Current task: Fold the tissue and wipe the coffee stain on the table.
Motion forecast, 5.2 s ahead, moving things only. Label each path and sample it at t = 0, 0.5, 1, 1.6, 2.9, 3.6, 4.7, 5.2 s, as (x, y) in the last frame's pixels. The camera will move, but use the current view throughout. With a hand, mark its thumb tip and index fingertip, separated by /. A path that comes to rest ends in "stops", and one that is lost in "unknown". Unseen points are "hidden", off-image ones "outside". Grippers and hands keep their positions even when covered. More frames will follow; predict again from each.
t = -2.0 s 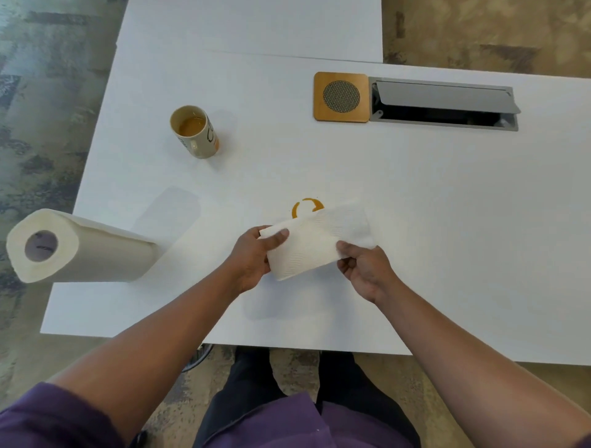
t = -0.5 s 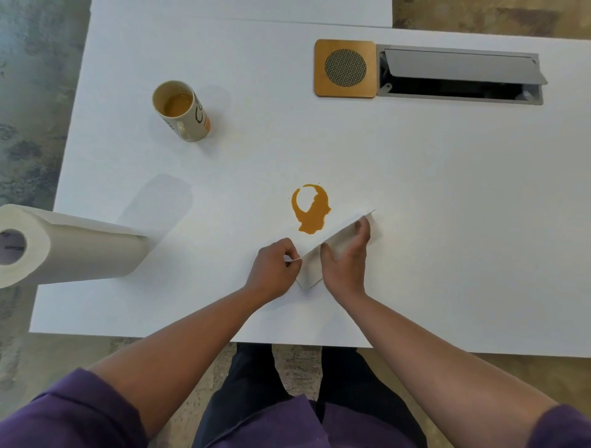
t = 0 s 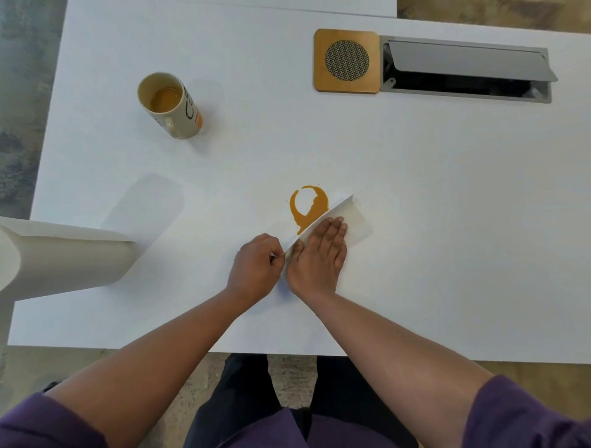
white paper tissue: (332, 217) (316, 195) (299, 216) (308, 206) (300, 213) (294, 215) (269, 228) (293, 230)
left hand: (275, 258)/(277, 263) (267, 228)/(267, 230) (262, 216)/(259, 218) (285, 231)/(284, 213) (258, 207)/(260, 206) (257, 204)/(257, 207) (236, 214)/(237, 216) (262, 212)/(264, 211)
right hand: (303, 241)/(333, 222) (288, 218)/(322, 201) (314, 217)/(337, 190) (324, 216)/(337, 197) (325, 213)/(329, 214) (330, 216)/(322, 207) (305, 222)/(288, 220) (324, 229)/(310, 223)

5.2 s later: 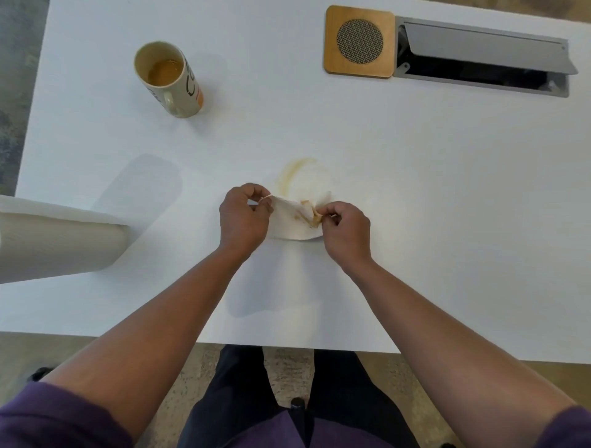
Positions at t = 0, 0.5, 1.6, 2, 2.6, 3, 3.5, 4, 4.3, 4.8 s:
white paper tissue: (297, 219) (304, 200) (309, 186) (307, 194) (312, 203) (307, 209) (309, 213) (337, 155) (299, 155) (283, 209)
left hand: (265, 199)/(268, 197) (274, 193)/(275, 191) (315, 198)/(301, 194) (292, 182)/(286, 178) (281, 191)/(293, 177) (280, 189)/(286, 181) (299, 201)/(299, 173) (256, 209)/(250, 160) (248, 213)/(243, 152) (247, 213)/(242, 151)
right hand: (329, 220)/(316, 212) (329, 205)/(336, 192) (316, 183)/(327, 187) (322, 167)/(302, 171) (318, 188)/(318, 167) (346, 179)/(317, 187) (321, 215)/(317, 189) (354, 164)/(348, 162) (319, 167)/(302, 151) (311, 217)/(279, 217)

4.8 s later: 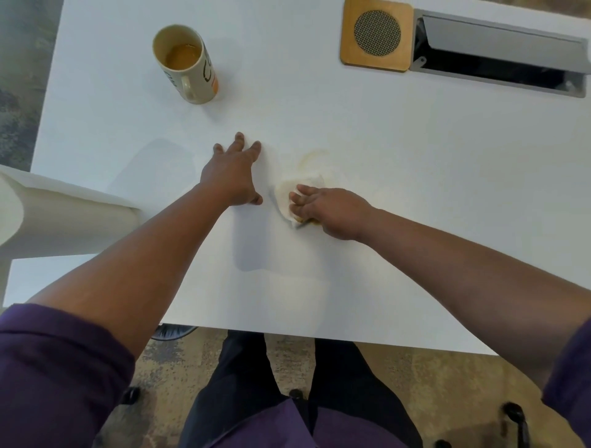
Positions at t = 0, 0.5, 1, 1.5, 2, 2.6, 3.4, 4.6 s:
white paper tissue: (294, 199) (314, 223) (351, 218) (348, 219) (355, 176) (282, 191) (358, 216) (347, 237)
right hand: (321, 207)/(289, 207) (340, 239)/(308, 225) (377, 225)/(369, 207) (351, 234)/(359, 229) (360, 179)/(358, 179) (285, 187)/(279, 185) (371, 221)/(353, 221) (351, 245)/(351, 241)

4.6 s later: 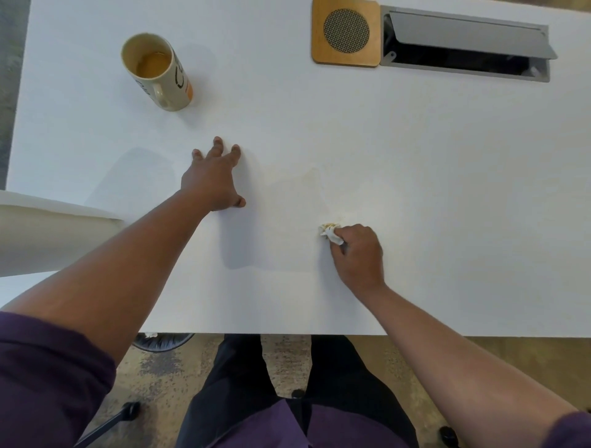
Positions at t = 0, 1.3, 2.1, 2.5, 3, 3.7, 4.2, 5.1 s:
white paper tissue: (331, 233) (299, 218) (328, 180) (311, 215) (302, 222) (281, 180) (326, 158) (251, 169)
right hand: (336, 240)/(336, 236) (302, 219)/(306, 219) (329, 183)/(327, 177) (316, 215)/(310, 211) (305, 229)/(307, 222) (290, 185)/(278, 183) (336, 160)/(326, 152) (263, 171)/(247, 170)

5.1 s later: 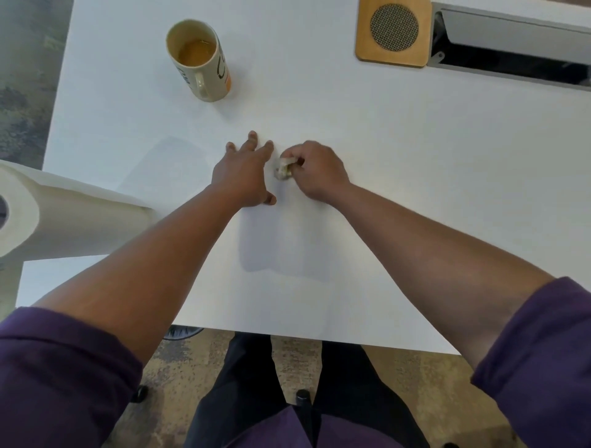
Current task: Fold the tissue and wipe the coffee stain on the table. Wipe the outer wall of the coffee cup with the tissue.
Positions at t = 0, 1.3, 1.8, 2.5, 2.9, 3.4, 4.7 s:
white paper tissue: (285, 167) (358, 171) (316, 143) (286, 118) (281, 111) (241, 69) (218, 70)
cream coffee mug with lettering: (199, 60) (199, 60) (199, 60) (196, 57) (179, 43) (135, 28) (117, 35)
left hand: (271, 202)/(267, 140) (272, 203)/(267, 145) (217, 88)/(195, 98) (195, 74)/(218, 85) (177, 68)/(199, 76) (133, 59)/(162, 70) (117, 64)/(146, 74)
right hand: (297, 170)/(280, 168) (365, 175)/(359, 168) (312, 141)/(315, 140) (284, 118)/(287, 112) (277, 109)/(286, 101) (248, 70)/(243, 60) (228, 66)/(219, 68)

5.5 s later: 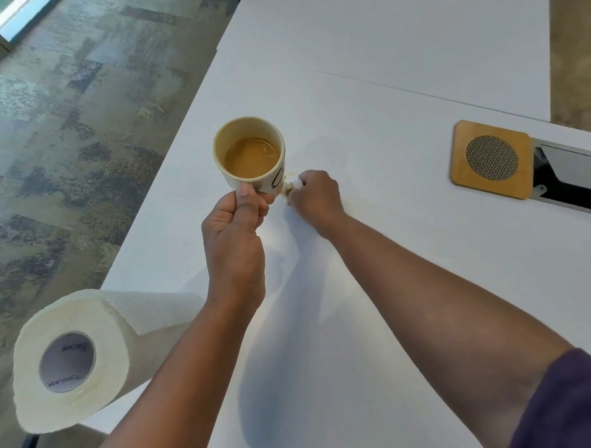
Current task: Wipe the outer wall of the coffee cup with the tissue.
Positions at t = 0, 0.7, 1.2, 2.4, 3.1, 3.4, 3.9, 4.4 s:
white paper tissue: (291, 188) (307, 180) (301, 170) (288, 204) (327, 179) (303, 204) (304, 176) (309, 153)
right hand: (293, 192)/(295, 194) (317, 182)/(313, 181) (314, 174)/(310, 173) (304, 196)/(292, 203) (334, 185)/(330, 185) (315, 206)/(309, 210) (322, 186)/(314, 189) (324, 163)/(315, 169)

